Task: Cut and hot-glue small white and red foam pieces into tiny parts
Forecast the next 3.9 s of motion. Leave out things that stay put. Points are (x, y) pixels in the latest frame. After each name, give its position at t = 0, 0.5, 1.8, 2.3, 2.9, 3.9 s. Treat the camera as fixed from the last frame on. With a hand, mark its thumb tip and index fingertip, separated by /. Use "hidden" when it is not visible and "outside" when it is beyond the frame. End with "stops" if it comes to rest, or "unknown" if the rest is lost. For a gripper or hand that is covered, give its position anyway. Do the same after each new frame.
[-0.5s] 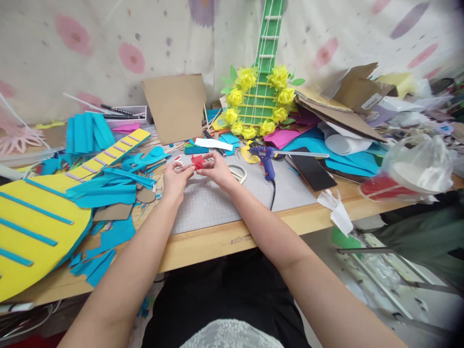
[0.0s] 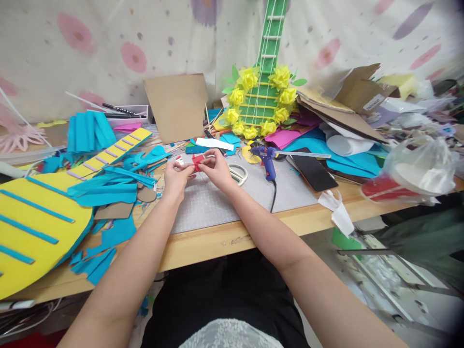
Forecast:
white-handled scissors: (237, 174) (237, 174) (237, 174) (237, 174) (227, 170) (209, 173)
small red foam piece: (197, 163) (197, 164) (197, 163) (193, 166) (188, 163) (189, 161)
left hand: (195, 166)/(180, 165) (195, 167)/(181, 166) (195, 166)/(180, 167) (193, 166)/(178, 166) (184, 166)/(173, 168) (186, 165)/(178, 166)
right hand: (197, 165)/(203, 156) (196, 168)/(202, 159) (196, 166)/(204, 157) (213, 162)/(215, 157) (232, 177)/(231, 171) (205, 183)/(219, 177)

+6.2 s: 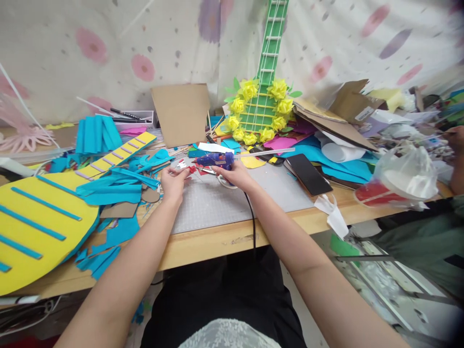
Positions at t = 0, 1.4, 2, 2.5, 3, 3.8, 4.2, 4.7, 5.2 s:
blue hot glue gun: (220, 161) (213, 167) (214, 168) (215, 168) (216, 169) (265, 157) (262, 162) stops
right hand: (212, 166)/(216, 172) (204, 173)/(205, 168) (205, 174)/(208, 172) (206, 175)/(209, 173) (206, 175)/(210, 174) (255, 161)/(260, 166) (255, 172)/(269, 169) (189, 171)/(193, 161) (191, 168)/(198, 160)

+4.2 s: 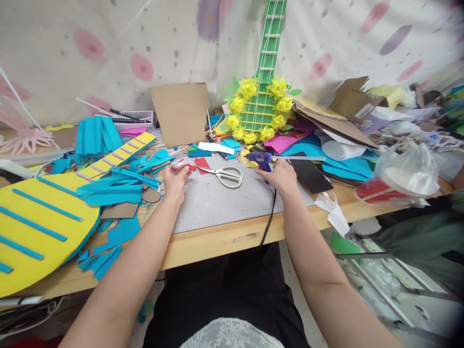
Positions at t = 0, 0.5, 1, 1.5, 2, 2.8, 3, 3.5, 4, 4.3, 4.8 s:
left hand: (188, 166)/(176, 167) (191, 166)/(176, 167) (192, 165)/(178, 167) (191, 166)/(179, 166) (191, 164)/(176, 167) (189, 160)/(178, 168) (177, 156)/(180, 166) (190, 160)/(187, 165) (190, 164)/(193, 171) (191, 163)/(192, 168) (195, 163)/(194, 168)
right hand: (256, 171)/(270, 168) (190, 171)/(193, 160) (191, 168)/(199, 159) (191, 169)/(200, 161) (193, 168)/(193, 160) (191, 171)/(193, 175) (193, 169)/(195, 173) stops

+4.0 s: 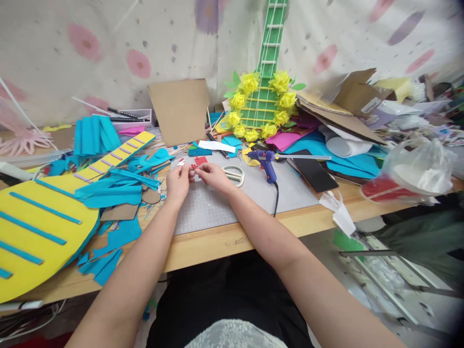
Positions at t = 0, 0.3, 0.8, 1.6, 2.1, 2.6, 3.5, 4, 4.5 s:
white-handled scissors: (233, 175) (233, 175) (233, 175) (233, 175) (233, 175) (233, 175) (233, 175) (233, 175) (221, 174)
left hand: (190, 164)/(193, 170) (191, 163)/(192, 168) (195, 162)/(194, 168) (198, 169)/(197, 166) (194, 168)/(194, 172) (200, 171)/(198, 171) (193, 166)/(191, 173) (200, 168)/(197, 169) (197, 166)/(193, 166)
right hand: (194, 170)/(197, 174) (194, 168)/(198, 174) (193, 170)/(197, 176) (196, 171)/(199, 173) (198, 172)/(200, 173) (200, 171)/(203, 174) (200, 171)/(203, 174) (197, 169)/(199, 171) (227, 168)/(226, 169)

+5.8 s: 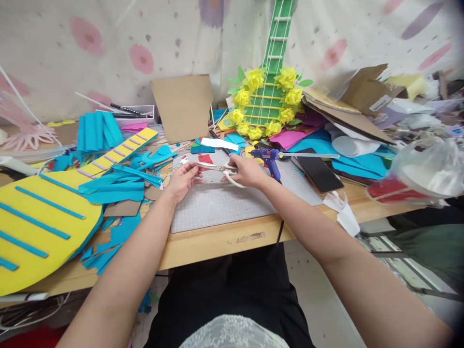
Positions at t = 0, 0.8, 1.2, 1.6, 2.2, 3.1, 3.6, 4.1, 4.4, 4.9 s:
white-handled scissors: (223, 170) (223, 169) (224, 168) (224, 168) (224, 169) (228, 164) (227, 168) (241, 171) stops
right hand: (224, 176)/(229, 167) (224, 174)/(231, 166) (226, 173)/(232, 165) (225, 173)/(232, 166) (225, 173)/(232, 166) (231, 168)/(236, 161) (224, 165)/(226, 163) (201, 169)/(205, 175) (202, 172)/(206, 176) (203, 173)/(205, 176)

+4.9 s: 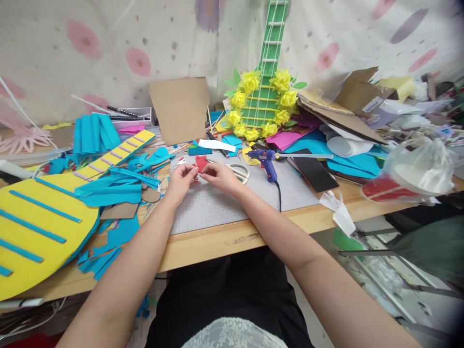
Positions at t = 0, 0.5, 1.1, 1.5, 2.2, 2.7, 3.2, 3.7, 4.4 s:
white-handled scissors: (239, 172) (239, 172) (239, 172) (239, 172) (226, 170) (223, 159) (211, 169) stops
small red foam piece: (199, 172) (197, 170) (194, 168) (197, 168) (190, 167) (183, 166) stops
left hand: (202, 167)/(197, 171) (196, 162)/(199, 169) (190, 158)/(197, 170) (201, 165)/(199, 170) (187, 167)/(189, 167) (181, 163)/(183, 165) stops
right hand: (201, 175)/(202, 177) (204, 173)/(205, 177) (205, 174)/(206, 179) (206, 172)/(208, 177) (230, 171)/(232, 169) (223, 168)/(227, 161) (209, 178)/(217, 173) stops

